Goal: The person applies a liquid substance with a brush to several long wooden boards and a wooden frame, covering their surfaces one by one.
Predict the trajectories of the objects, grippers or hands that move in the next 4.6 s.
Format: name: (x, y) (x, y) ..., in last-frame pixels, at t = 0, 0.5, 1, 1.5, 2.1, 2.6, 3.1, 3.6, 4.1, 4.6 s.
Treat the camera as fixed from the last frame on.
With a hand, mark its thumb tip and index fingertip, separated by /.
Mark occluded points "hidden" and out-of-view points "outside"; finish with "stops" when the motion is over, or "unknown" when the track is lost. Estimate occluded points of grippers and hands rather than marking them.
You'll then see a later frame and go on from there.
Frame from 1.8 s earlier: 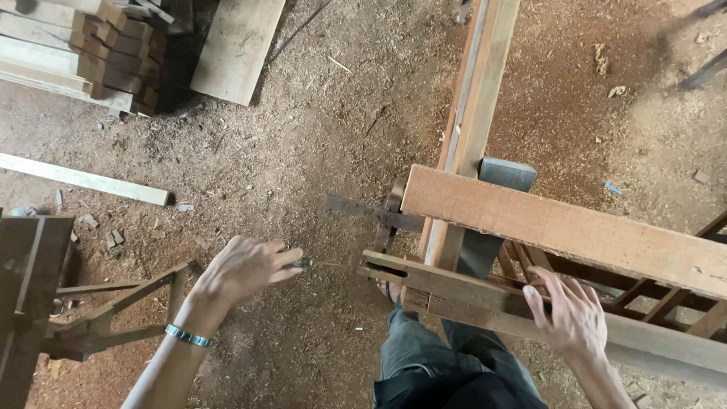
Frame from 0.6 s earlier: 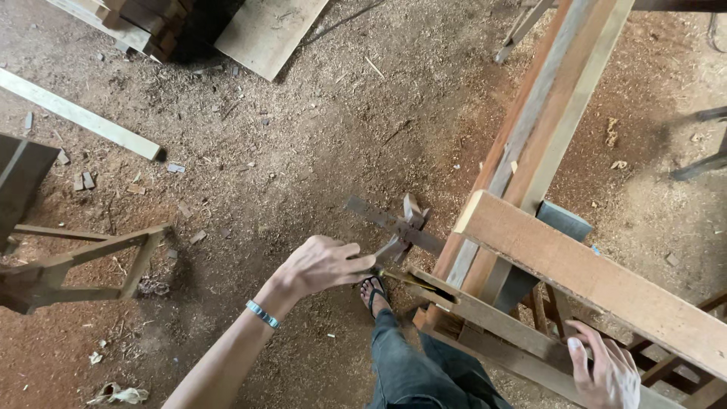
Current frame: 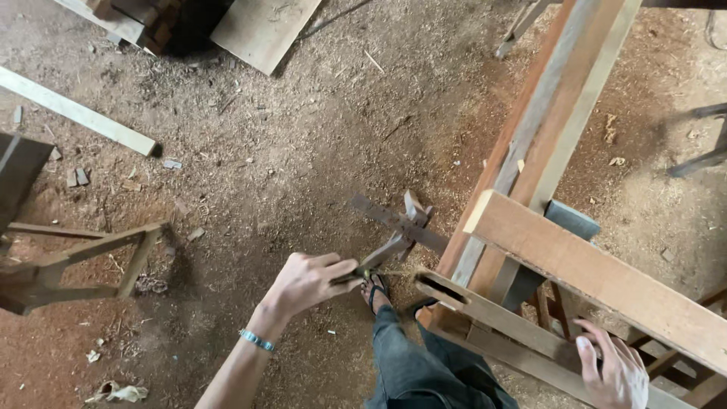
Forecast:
putty knife with yellow-stained blade: (373, 273) (354, 271) (389, 311) (382, 284) (416, 311) (399, 314) (390, 327) (457, 352) (454, 342) (455, 342)
long brown board with slotted end: (551, 347) (529, 333) (531, 333) (528, 322) (532, 318) (537, 309) (537, 316) (539, 315) (537, 324) (593, 370)
left hand: (356, 282)/(355, 269) (344, 280)/(340, 269) (389, 319)/(384, 315) (384, 316)/(379, 308) (406, 334)/(400, 318) (406, 337)/(398, 317) (395, 339)/(385, 320) (462, 384)/(455, 367) (471, 366)/(459, 345) (475, 364)/(485, 356)
right hand: (580, 338)/(578, 321) (579, 334)/(573, 319) (587, 330)/(581, 315) (588, 332)/(583, 322) (593, 329)/(591, 317) (598, 321)/(593, 311) (597, 328)/(590, 314) (591, 328)/(583, 313) (577, 330)/(572, 319) (576, 351)/(566, 335)

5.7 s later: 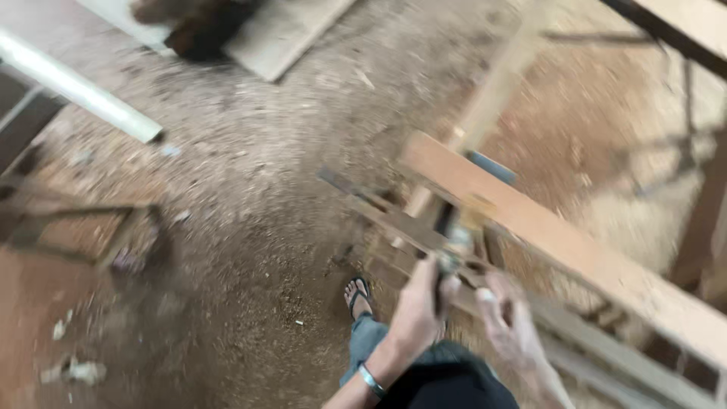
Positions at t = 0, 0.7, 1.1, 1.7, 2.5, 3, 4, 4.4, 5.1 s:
putty knife with yellow-stained blade: (458, 243) (533, 345) (513, 333) (490, 282) (420, 222) (378, 211) (396, 210) (512, 286) (486, 251)
long brown board with slotted end: (540, 315) (541, 323) (558, 320) (557, 317) (563, 310) (561, 311) (567, 316) (566, 303) (558, 297)
left hand: (448, 281)/(443, 260) (359, 192)/(364, 206) (364, 174)/(357, 203) (357, 166)/(351, 186) (340, 185)/(367, 184) (329, 202)/(362, 197) (358, 210)/(360, 200) (357, 205)/(357, 195) (334, 204)/(356, 200)
right hand: (481, 292)/(483, 273) (535, 371)/(548, 353) (515, 361)/(532, 329) (541, 311)/(495, 289) (437, 247)/(426, 225) (405, 234)/(386, 212) (407, 230)/(402, 208) (527, 316)/(513, 284) (506, 283)/(493, 255)

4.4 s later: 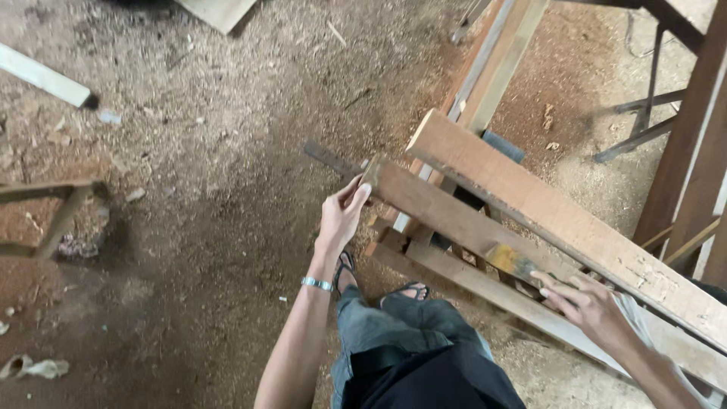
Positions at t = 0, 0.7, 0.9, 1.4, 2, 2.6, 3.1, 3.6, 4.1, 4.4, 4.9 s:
putty knife with yellow-stained blade: (525, 269) (500, 236) (512, 244) (450, 164) (566, 330) (613, 340) (661, 363) (655, 342) (632, 321) (582, 307) (583, 312)
long brown board with slotted end: (557, 276) (550, 271) (547, 277) (544, 279) (559, 289) (566, 301) (566, 301) (557, 300) (557, 295) (567, 302) (563, 296)
left hand: (367, 191)/(364, 179) (343, 191)/(362, 184) (358, 198)/(368, 180) (366, 209)/(359, 183) (388, 188)/(362, 168) (523, 271)/(521, 243) (652, 378)/(634, 379) (530, 261)/(524, 244) (528, 265)/(524, 252) (525, 267)/(524, 255) (521, 272)/(524, 255)
right hand: (539, 298)/(526, 267) (520, 267)/(507, 239) (523, 271)/(513, 246) (456, 187)/(451, 167) (564, 352)/(574, 336) (625, 361)/(608, 344) (667, 385)/(646, 368) (690, 374)/(664, 345) (680, 365)/(649, 336) (626, 346)/(592, 319) (590, 342)/(587, 313)

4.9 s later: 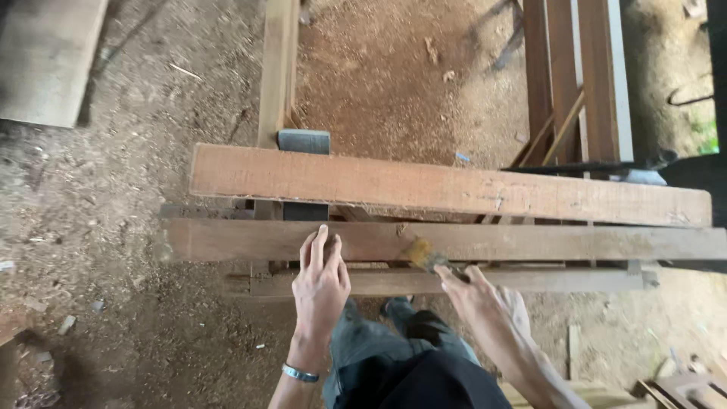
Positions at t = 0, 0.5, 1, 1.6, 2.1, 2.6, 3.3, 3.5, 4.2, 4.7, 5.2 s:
putty knife with yellow-stained blade: (437, 264) (429, 254) (412, 246) (350, 248) (443, 242) (392, 250) (513, 256) (452, 249) (433, 241) (484, 250) (556, 264)
long brown board with slotted end: (454, 242) (458, 238) (484, 240) stops
left hand: (340, 262)/(338, 243) (345, 259)/(341, 240) (399, 276)/(399, 283) (328, 268)/(349, 243) (417, 250)/(445, 243) (363, 262)/(395, 254) (493, 258)/(508, 255) (437, 265)/(454, 254) (424, 253)/(435, 246) (475, 260)/(484, 253) (546, 275)/(553, 266)
right hand: (453, 290)/(440, 263) (443, 285)/(438, 256) (419, 295)/(427, 253) (489, 317)/(490, 299) (509, 333)/(508, 323) (503, 351)/(507, 342) (503, 369)/(505, 362) (510, 364)/(511, 358) (513, 361)/(513, 354) (507, 385)/(507, 380) (520, 380)/(517, 374)

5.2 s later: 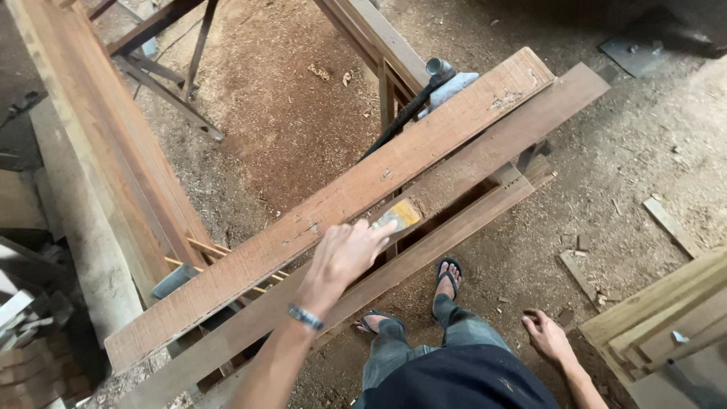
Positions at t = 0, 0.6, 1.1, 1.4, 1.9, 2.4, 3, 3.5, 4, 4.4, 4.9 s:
putty knife with yellow-stained blade: (387, 224) (346, 263) (402, 212) (460, 164) (490, 151) (377, 224) (435, 168) (467, 155) (470, 176) (525, 143) (554, 93)
left hand: (381, 241)/(391, 226) (341, 282)/(350, 265) (398, 224)/(403, 219) (455, 177)/(458, 172) (481, 165)/(487, 152) (372, 240)/(379, 226) (432, 184)/(437, 175) (462, 167)/(468, 159) (463, 195)/(471, 177) (521, 159)/(526, 147) (549, 109)/(553, 101)
right hand: (519, 314)/(522, 307) (518, 305)/(522, 300) (525, 304)/(529, 302) (572, 304)/(571, 305) (589, 259)/(589, 260) (542, 262)/(543, 263) (556, 296)/(557, 298) (577, 313)/(574, 314) (592, 286)/(589, 286) (597, 291)/(593, 293) (608, 284)/(606, 285)

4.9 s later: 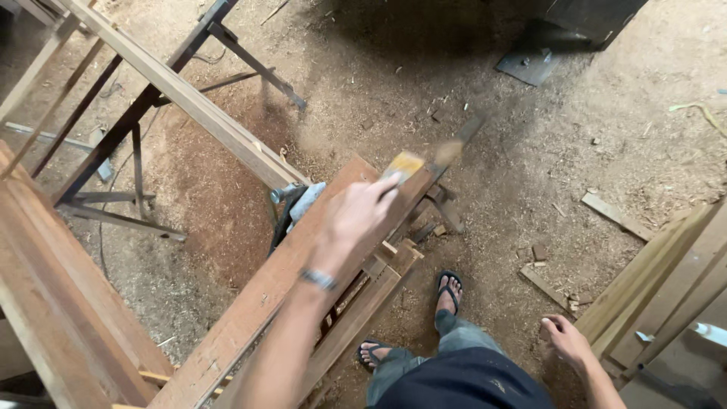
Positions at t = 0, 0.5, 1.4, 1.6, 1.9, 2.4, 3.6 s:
putty knife with yellow-stained blade: (390, 180) (329, 269) (335, 249) (324, 281) (410, 182) (349, 241) (292, 358)
left hand: (388, 198)/(394, 184) (329, 293)/(333, 273) (333, 266)/(342, 245) (322, 296)/(329, 275) (408, 196)/(412, 186) (354, 255)/(357, 235) (310, 362)/(297, 352)
right hand: (534, 311)/(537, 308) (526, 305)/(529, 306) (544, 302)/(551, 304) (533, 286)/(537, 287) (520, 248)/(521, 245) (547, 265)/(552, 266) (347, 153)/(344, 128)

